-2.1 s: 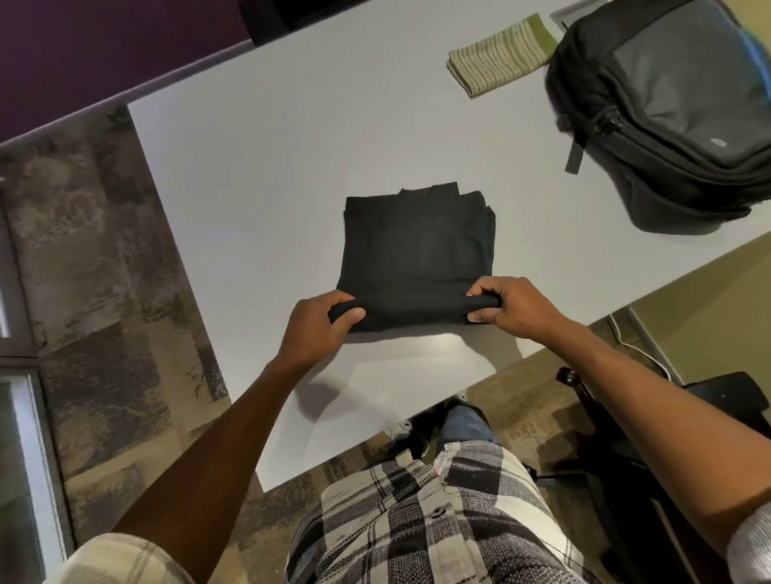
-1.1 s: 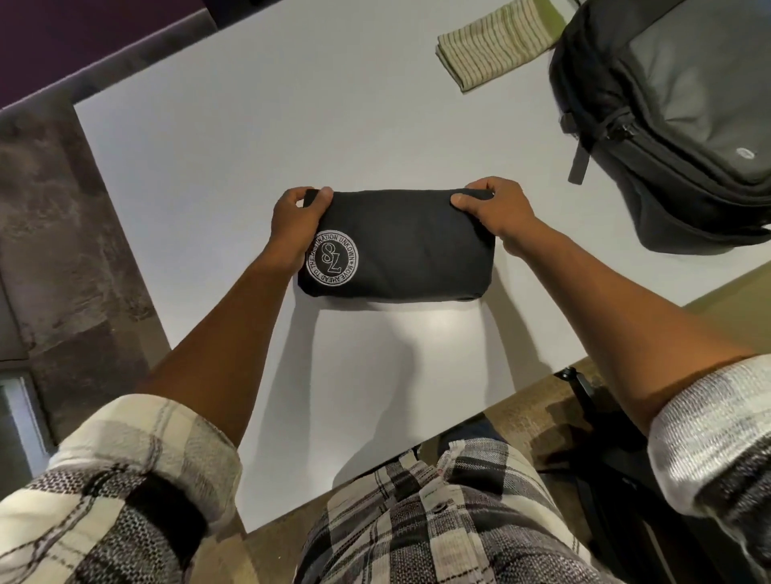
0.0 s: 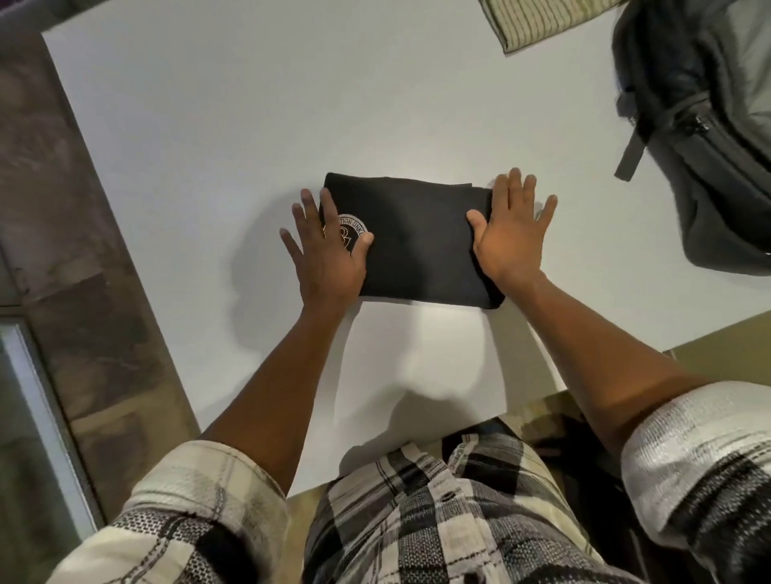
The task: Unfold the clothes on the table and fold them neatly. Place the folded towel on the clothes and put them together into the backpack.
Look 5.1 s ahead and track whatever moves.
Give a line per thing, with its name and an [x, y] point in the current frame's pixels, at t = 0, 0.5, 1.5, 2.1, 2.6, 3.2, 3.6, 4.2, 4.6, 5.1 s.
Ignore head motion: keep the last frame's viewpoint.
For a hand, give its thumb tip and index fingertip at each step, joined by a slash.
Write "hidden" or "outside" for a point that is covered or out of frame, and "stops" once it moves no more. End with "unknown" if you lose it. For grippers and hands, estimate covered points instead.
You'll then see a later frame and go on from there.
black t-shirt with round white logo: [412, 241] [412, 233] [412, 232] [410, 218] [423, 167] stops
green and cream striped towel: [542, 17] [542, 17] [542, 17] [542, 17] [542, 17] [542, 17] [542, 17] outside [543, 1] [444, 52]
left hand: [372, 236]/[329, 196] [395, 294]/[387, 232] [345, 320]/[355, 266] [363, 319]/[382, 264] [401, 261]/[411, 203] [478, 153]/[468, 132] [527, 71]/[522, 40] [515, 31]/[516, 24] outside/[507, 2] [375, 95]/[391, 65]
right hand: [474, 211]/[503, 183] [460, 296]/[456, 252] [449, 301]/[453, 254] [461, 261]/[450, 223] [488, 197]/[475, 158] [534, 105]/[535, 102] [545, 99]/[540, 81] [541, 107]/[539, 81] [589, 40]/[585, 15] [524, 51]/[509, 43]

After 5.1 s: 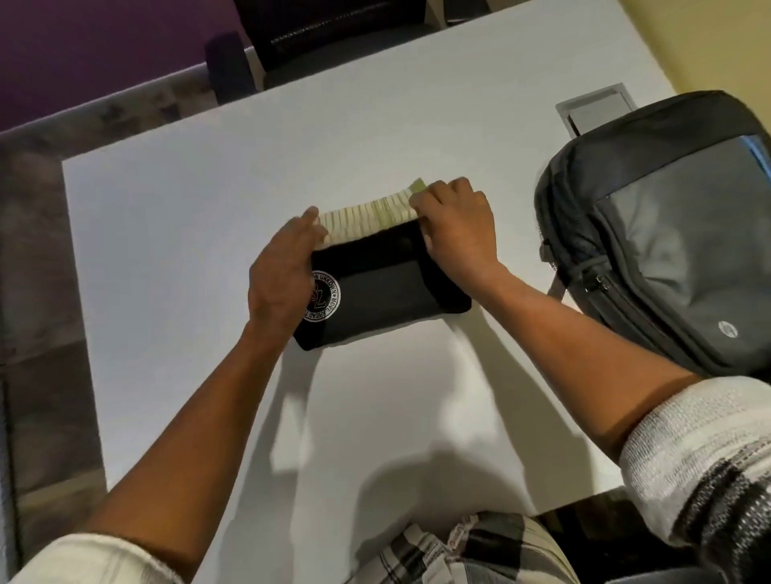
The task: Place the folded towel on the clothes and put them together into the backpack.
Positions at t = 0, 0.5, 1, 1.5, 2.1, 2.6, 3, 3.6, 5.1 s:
green and cream striped towel: [371, 217] [374, 277] [369, 288] [385, 294] stops
black and gray backpack with blue stripe: [669, 238] [669, 238] [669, 238] [669, 238] [669, 238] [669, 238] [669, 238] [655, 256] [642, 264]
left hand: [304, 253]/[321, 229] [341, 315]/[315, 280] [343, 302]/[318, 268] [517, 228]/[493, 137] unknown
right hand: [439, 220]/[426, 213] [436, 291]/[438, 255] [434, 299]/[445, 257] [597, 258]/[659, 163] unknown

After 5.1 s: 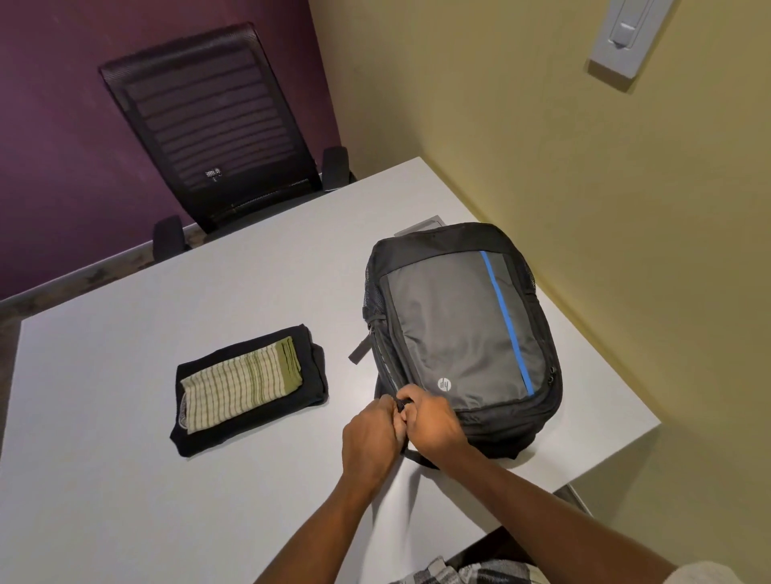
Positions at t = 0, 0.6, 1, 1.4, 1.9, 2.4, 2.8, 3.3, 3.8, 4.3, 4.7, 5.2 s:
black and gray backpack with blue stripe: [460, 337] [461, 338] [461, 337] [461, 338] [458, 337] [455, 335] [455, 335] [444, 334] stops
left hand: [397, 405]/[391, 417] [389, 400]/[399, 403] [394, 395]/[400, 404] [407, 400]/[397, 411] [402, 397]/[398, 407] [391, 390]/[388, 402] [443, 423]/[447, 422] [410, 408]/[412, 420] [487, 423]/[484, 413] [486, 409]/[487, 417] [483, 398]/[481, 410] [484, 397]/[484, 406]
right hand: [409, 404]/[401, 407] [410, 412]/[403, 422] [416, 414]/[411, 409] [415, 415]/[414, 425] [427, 423]/[426, 442] [472, 443]/[473, 457] [469, 445]/[472, 456] [525, 429]/[527, 429] [524, 430]/[526, 435] [549, 418]/[550, 426] [562, 375]/[562, 378] [558, 325]/[558, 328]

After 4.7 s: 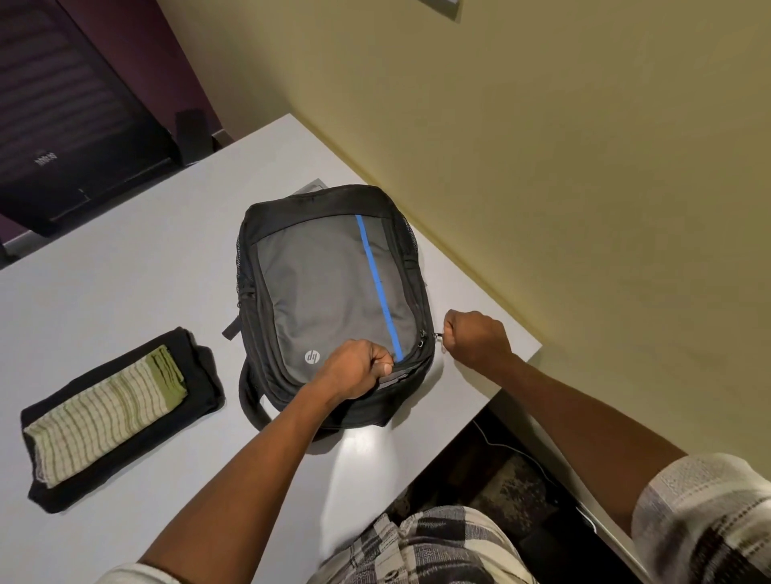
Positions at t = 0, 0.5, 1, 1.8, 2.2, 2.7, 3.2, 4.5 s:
black t-shirt with round white logo: [117, 418] [117, 418] [117, 418] [117, 418] [117, 418] [117, 418] [110, 416] [113, 465]
green and cream striped towel: [105, 415] [105, 415] [105, 415] [105, 415] [105, 415] [105, 415] [102, 417] [108, 463]
left hand: [379, 365]/[377, 378] [379, 365]/[378, 374] [380, 369]/[376, 378] [309, 386]/[312, 395] [213, 426]/[220, 409] [104, 488]/[97, 467] [95, 497]/[78, 465] [128, 493]/[143, 494]
right hand: [451, 325]/[453, 327] [443, 276]/[444, 279] [438, 267]/[440, 269] [384, 317]/[383, 326] [323, 351]/[319, 359] [193, 392]/[192, 380] [142, 408]/[142, 355] [142, 468]/[168, 413]

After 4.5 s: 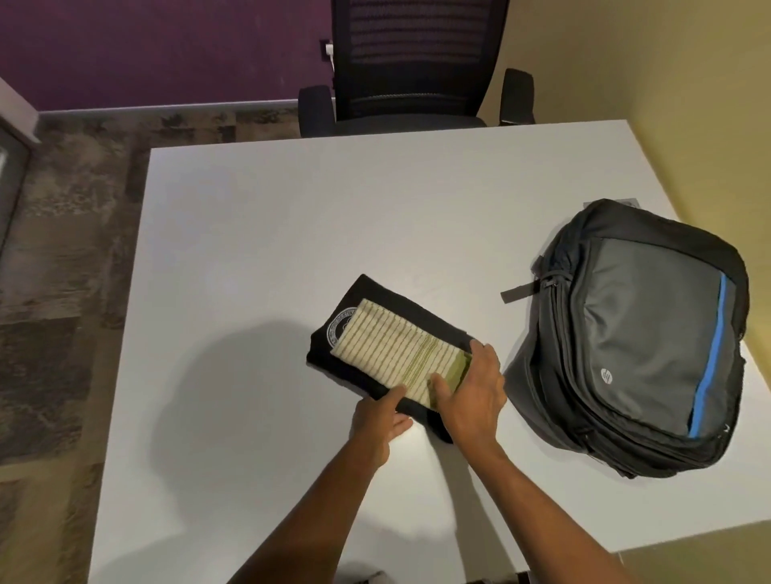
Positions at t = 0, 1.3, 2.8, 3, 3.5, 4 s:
black t-shirt with round white logo: [398, 358] [414, 367] [400, 370] stops
green and cream striped towel: [400, 354] [416, 366] [405, 371] [405, 368] [413, 348] [409, 348]
left hand: [407, 390]/[401, 394] [374, 393]/[347, 387] [388, 382]/[340, 370] [400, 382]/[352, 366] [395, 419]/[394, 385] [367, 416]/[380, 389]
right hand: [435, 379]/[473, 346] [432, 405]/[458, 376] [443, 387]/[439, 342] [431, 389]/[418, 378] [369, 368]/[415, 352] [375, 387]/[413, 356]

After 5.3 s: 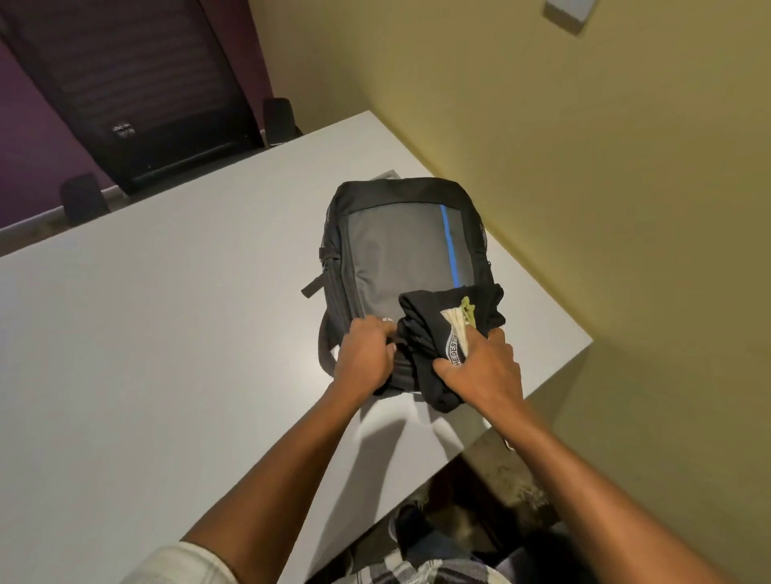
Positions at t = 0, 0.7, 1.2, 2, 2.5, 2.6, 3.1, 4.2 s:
black t-shirt with round white logo: [448, 342] [478, 359] [449, 356] [439, 281] [442, 293] [437, 296] [440, 291] [409, 293]
green and cream striped towel: [459, 323] [491, 356] [455, 347] [440, 260] [441, 277] [429, 283] [444, 277] [413, 277]
black and gray backpack with blue stripe: [404, 275] [422, 268] [441, 267] [449, 263] [442, 265] [440, 265] [439, 263] [430, 255]
left hand: [389, 342]/[397, 344] [434, 303]/[426, 315] [450, 168]/[449, 184] [463, 149]/[463, 162] [453, 156]/[449, 169] [449, 155]/[446, 168] [450, 158]/[448, 172] [454, 163]/[450, 180]
right hand: [439, 360]/[458, 342] [474, 406]/[495, 377] [449, 392]/[461, 373] [424, 286]/[447, 275] [391, 293]/[399, 280] [414, 280]/[423, 264] [398, 315]/[404, 279] [426, 292]/[439, 265]

